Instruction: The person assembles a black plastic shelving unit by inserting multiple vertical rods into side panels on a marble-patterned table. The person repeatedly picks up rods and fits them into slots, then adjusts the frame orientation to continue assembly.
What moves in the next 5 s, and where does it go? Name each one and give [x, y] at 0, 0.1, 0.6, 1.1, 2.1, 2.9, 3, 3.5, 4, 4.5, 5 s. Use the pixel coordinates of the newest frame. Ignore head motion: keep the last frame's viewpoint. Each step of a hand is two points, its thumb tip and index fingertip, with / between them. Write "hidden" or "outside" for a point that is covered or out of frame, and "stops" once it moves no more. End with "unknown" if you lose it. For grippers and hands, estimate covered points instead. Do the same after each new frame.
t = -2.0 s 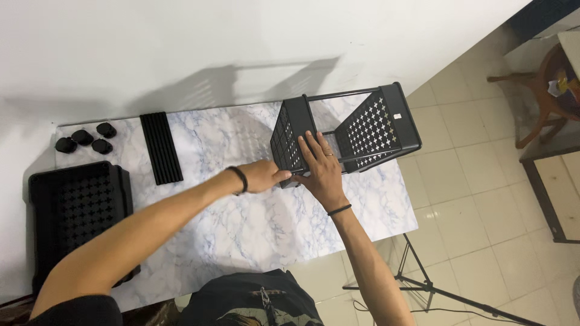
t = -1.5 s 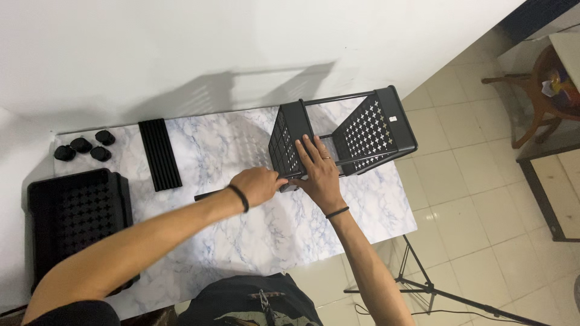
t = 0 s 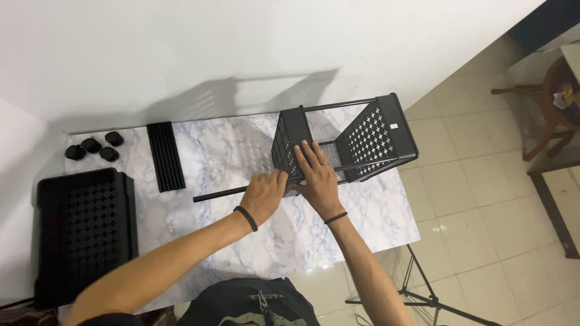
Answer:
left hand: [286, 184]/[278, 181] [286, 188]/[280, 181] [296, 185]/[283, 186] [293, 180]/[276, 188] [295, 179]/[275, 185] [296, 183]/[275, 191] [297, 182]/[274, 189] [294, 182]/[281, 174] [305, 151]/[277, 135] [314, 138]/[274, 118] [314, 136]/[276, 118]
right hand: [291, 188]/[296, 146] [292, 189]/[298, 146] [290, 187]/[297, 147] [289, 187]/[298, 148] [291, 185]/[296, 146] [292, 188]/[297, 147] [290, 189]/[296, 148] [291, 189]/[295, 149] [385, 126]/[407, 108] [372, 121]/[399, 99] [373, 121]/[397, 101]

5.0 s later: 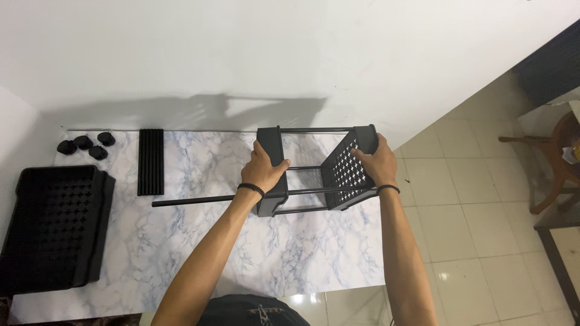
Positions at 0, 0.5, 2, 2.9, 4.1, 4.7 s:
black plastic shelf frame with two baskets: [315, 169] [316, 170] [299, 185] [295, 187] [276, 190] [271, 178]
black rod: [204, 199] [200, 210] [213, 248] [209, 247] [190, 258] [183, 240]
left hand: [288, 163]/[254, 141] [284, 176]/[251, 147] [270, 244]/[245, 219] [264, 249]/[239, 225] [245, 262]/[223, 244] [154, 276]/[145, 266]
right hand: [352, 152]/[379, 135] [354, 164]/[380, 150] [329, 234]/[346, 223] [326, 237]/[345, 228] [320, 250]/[339, 231] [212, 256]/[206, 252]

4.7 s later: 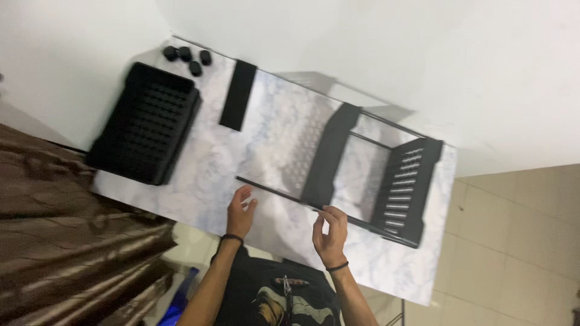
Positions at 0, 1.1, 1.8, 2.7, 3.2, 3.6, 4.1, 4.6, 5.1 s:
black plastic shelf frame with two baskets: [372, 174] [372, 174] [372, 174] [372, 174] [372, 174] [372, 174] [388, 169] stops
black rod: hidden hidden [235, 80] [262, 106] [282, 174] [281, 179] [272, 176] [276, 171] [274, 171]
left hand: [254, 200]/[249, 187] [223, 130]/[222, 120] [232, 107]/[227, 104] [230, 135]/[235, 133] [258, 176]/[271, 170] [277, 183]/[278, 180] [283, 183]/[282, 179] [289, 182]/[288, 176] [301, 188]/[298, 180]
right hand: [321, 215]/[322, 210] [242, 134]/[249, 129] [248, 124]/[254, 121] [255, 129]/[265, 128] [266, 175]/[267, 175] [308, 208]/[321, 206] [318, 201]/[351, 177] stops

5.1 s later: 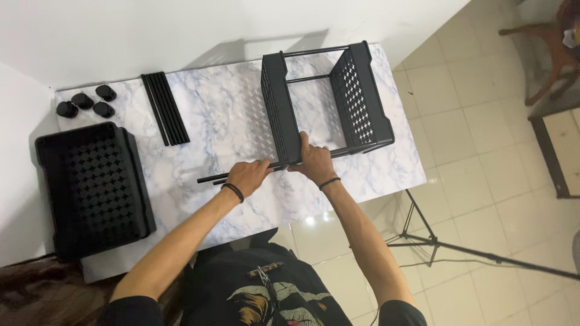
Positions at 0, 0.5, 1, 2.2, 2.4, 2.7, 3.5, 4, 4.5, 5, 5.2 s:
left hand: [271, 171]/[264, 166] [277, 166]/[263, 175] [276, 172]/[266, 170] [276, 175]/[265, 173] [277, 177]/[264, 180] [280, 171]/[265, 180] [268, 179]/[258, 172] [273, 173]/[259, 183] [272, 179]/[258, 178] [277, 176]/[266, 175] [279, 176]/[265, 180]
right hand: [289, 171]/[304, 134] [288, 172]/[301, 135] [287, 173]/[301, 135] [287, 176]/[298, 127] [289, 179]/[297, 128] [289, 177]/[298, 126] [288, 175]/[281, 140] stops

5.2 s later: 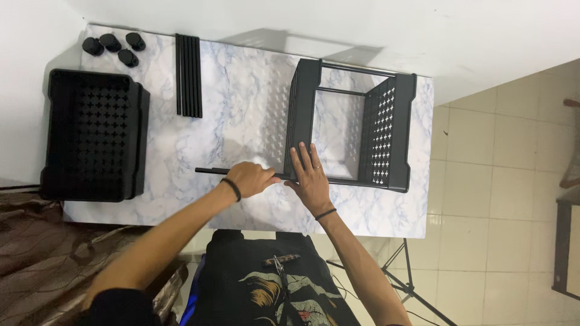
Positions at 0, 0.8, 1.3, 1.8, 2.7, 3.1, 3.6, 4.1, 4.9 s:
left hand: [279, 183]/[264, 181] [275, 188]/[271, 175] [281, 184]/[266, 184] [285, 180]/[272, 185] [291, 180]/[268, 184] [293, 184]/[282, 184] [290, 183]/[278, 179] [277, 174]/[266, 190] [282, 181]/[269, 174]

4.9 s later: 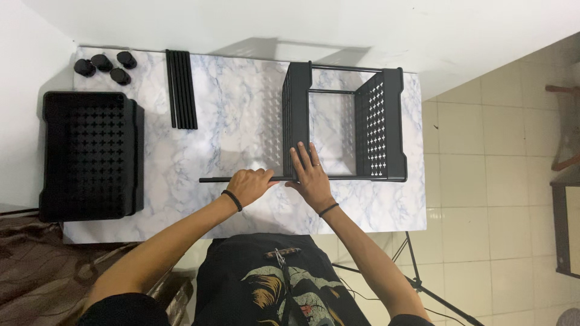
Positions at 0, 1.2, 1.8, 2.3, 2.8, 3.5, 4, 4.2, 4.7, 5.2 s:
black plastic shelf frame with two baskets: [343, 122] [344, 125] [339, 128] [339, 134] [348, 131] [369, 131] [378, 136] [378, 143] [372, 148] [371, 153]
black rod: hidden hidden hidden [247, 183] [257, 171] [272, 149] [279, 144] [278, 147] [272, 145] [265, 145]
black rod: [243, 179] [242, 181] [236, 178] [236, 186] [245, 185] [261, 181] [271, 188] [274, 195] [274, 196] [265, 195]
left hand: [276, 183]/[263, 178] [288, 183]/[282, 176] [308, 108]/[275, 88] [302, 102]/[290, 71] [310, 98]/[300, 67] [331, 107]/[321, 80] [333, 138]/[323, 119] [330, 158]/[319, 143] [323, 188]/[316, 184] [317, 200]/[311, 188]
right hand: [287, 188]/[292, 149] [319, 186]/[321, 171] [378, 120]/[407, 101] [372, 110]/[392, 83] [387, 108]/[407, 83] [408, 124]/[436, 109] [408, 147]/[443, 139] [405, 164]/[439, 160] [396, 184]/[432, 184] [398, 188]/[433, 187]

